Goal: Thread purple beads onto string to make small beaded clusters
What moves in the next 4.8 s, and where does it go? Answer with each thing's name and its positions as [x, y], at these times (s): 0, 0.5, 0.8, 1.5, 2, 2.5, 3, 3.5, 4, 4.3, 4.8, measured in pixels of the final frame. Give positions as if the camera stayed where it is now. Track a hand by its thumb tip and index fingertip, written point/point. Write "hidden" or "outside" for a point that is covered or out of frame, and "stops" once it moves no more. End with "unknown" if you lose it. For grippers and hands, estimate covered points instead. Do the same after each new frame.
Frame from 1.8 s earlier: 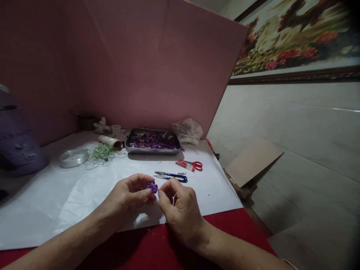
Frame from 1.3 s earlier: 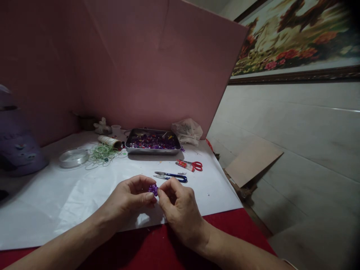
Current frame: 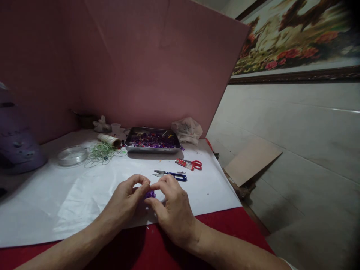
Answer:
left hand: [155, 182]/[150, 189] [157, 199]/[160, 197] [156, 201]/[163, 204] [148, 183]/[144, 179] [152, 174]/[150, 187] [146, 187]/[143, 199] [150, 181]/[151, 191] [148, 181]/[143, 190] [147, 178]/[144, 189] [147, 195]/[153, 202] [145, 201]/[147, 210]
right hand: [151, 197]/[148, 194] [160, 180]/[160, 188] [164, 178]/[168, 187] [162, 182]/[163, 191] [162, 184]/[163, 193] [163, 194]/[161, 199] [161, 195]/[158, 201] [159, 201]/[157, 205] [161, 198]/[156, 199] [160, 197]/[156, 200] [158, 206]/[159, 210]

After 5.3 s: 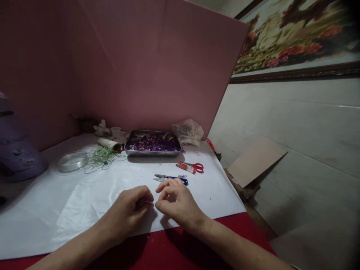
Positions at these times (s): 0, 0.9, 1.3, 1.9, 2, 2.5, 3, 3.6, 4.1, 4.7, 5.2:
purple beaded cluster on string: [148, 202] [153, 204] [151, 210] [151, 211] [153, 208] [153, 213] [154, 214] [153, 224] [153, 223] [149, 207] [149, 217]
left hand: [149, 205]/[150, 209] [148, 192]/[152, 192] [144, 191]/[154, 180] [147, 194]/[153, 198] [152, 196]/[158, 199] [151, 198]/[162, 196] [150, 196]/[153, 205] [150, 197]/[152, 205] [151, 195]/[150, 205] [159, 207]/[161, 200] [160, 201]/[161, 205]
right hand: [161, 204]/[161, 209] [156, 197]/[152, 194] [153, 204]/[153, 206] [152, 203]/[158, 202] [152, 202]/[158, 202] [154, 200]/[159, 201] [150, 205]/[158, 205] [150, 208]/[158, 206] [152, 203]/[160, 204] [154, 206]/[161, 204] [161, 202]/[159, 210]

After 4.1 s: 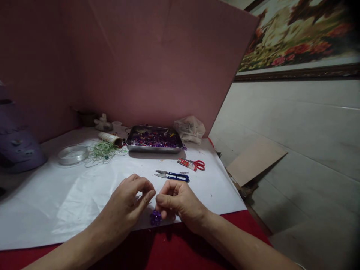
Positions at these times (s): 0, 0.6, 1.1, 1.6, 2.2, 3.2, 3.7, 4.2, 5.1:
purple beaded cluster on string: [155, 218] [151, 202] [151, 211] [158, 206] [153, 199] [154, 205] [154, 206] [157, 208] [155, 203]
left hand: [152, 190]/[152, 200] [161, 202]/[163, 196] [162, 197]/[163, 200] [152, 186]/[153, 188] [147, 177]/[140, 187] [152, 180]/[145, 191] [153, 181]/[148, 193] [154, 182]/[148, 193] [146, 192]/[159, 181]
right hand: [154, 198]/[162, 199] [156, 201]/[163, 199] [163, 197]/[161, 205] [163, 193]/[164, 200] [157, 196]/[165, 203] [157, 195]/[160, 204] [156, 191]/[157, 200] [159, 195]/[161, 205] [159, 200]/[159, 203]

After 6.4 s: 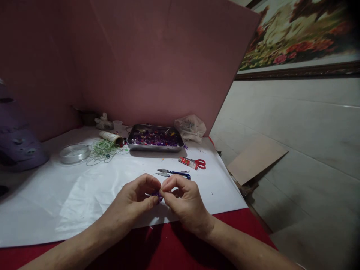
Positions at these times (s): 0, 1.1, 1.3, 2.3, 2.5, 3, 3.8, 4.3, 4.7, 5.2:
purple beaded cluster on string: [157, 196] [159, 199] [156, 196] [157, 203] [156, 203] [154, 204] [156, 207] [156, 203] [154, 198] [159, 208]
left hand: [163, 195]/[161, 191] [160, 189]/[159, 193] [155, 186]/[152, 189] [155, 185]/[150, 190] [155, 187]/[149, 193] [153, 186]/[148, 192] [162, 190]/[165, 193] [152, 195]/[157, 202] [166, 199]/[167, 190] [166, 195]/[167, 188]
right hand: [164, 193]/[165, 196] [167, 196]/[161, 203] [166, 194]/[162, 200] [159, 189]/[162, 197] [159, 190]/[164, 198] [162, 192]/[165, 199] [156, 201]/[159, 202] [155, 197]/[162, 196] [158, 197]/[164, 195] [167, 195]/[163, 204]

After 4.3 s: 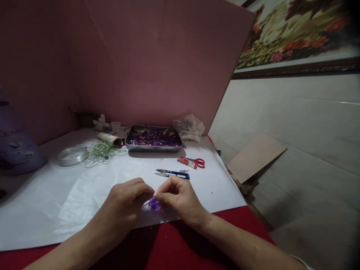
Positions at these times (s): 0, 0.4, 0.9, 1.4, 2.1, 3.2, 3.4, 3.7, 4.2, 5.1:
left hand: [151, 196]/[156, 202] [164, 199]/[165, 190] [165, 195]/[166, 188] [157, 189]/[153, 197] [157, 191]/[155, 196] [149, 175]/[147, 182] [152, 178]/[149, 184] [156, 184]/[151, 191] [160, 189]/[159, 189] [152, 178]/[150, 188]
right hand: [153, 197]/[161, 196] [156, 197]/[163, 195] [165, 194]/[161, 204] [166, 196]/[159, 203] [164, 197]/[160, 203] [160, 190]/[165, 196] [156, 190]/[160, 198] [157, 195]/[161, 201] [159, 189]/[162, 197] [179, 180]/[172, 175]

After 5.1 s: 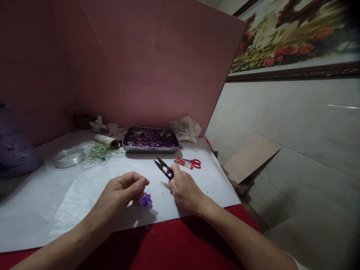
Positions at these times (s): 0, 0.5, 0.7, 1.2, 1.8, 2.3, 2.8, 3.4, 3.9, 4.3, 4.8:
purple beaded cluster on string: [146, 200] [145, 199] [144, 199] [148, 211] [151, 189] [140, 176] [142, 177] [144, 182] [145, 181] [144, 180] [131, 173]
blue thread snips: [167, 171] [156, 180] [167, 171] [160, 194] [174, 178] [170, 169] [154, 180] [157, 183] [156, 183] [161, 177] [178, 164]
left hand: [148, 178]/[147, 188] [147, 178]/[145, 189] [147, 179]/[146, 188] [153, 185]/[153, 191] [158, 189]/[155, 186] [140, 175]/[140, 168] [144, 176]/[142, 169] [147, 178]/[147, 173] [148, 178]/[148, 173] [145, 177]/[145, 171] [135, 168]/[133, 165]
right hand: [175, 180]/[168, 176] [164, 192]/[153, 182] [159, 183]/[162, 182] [147, 206]/[142, 212] [156, 182]/[158, 191] [175, 166]/[164, 176] [157, 181]/[155, 194] [155, 184]/[154, 192] [157, 183]/[156, 193] [164, 175]/[159, 189] [177, 166]/[175, 160]

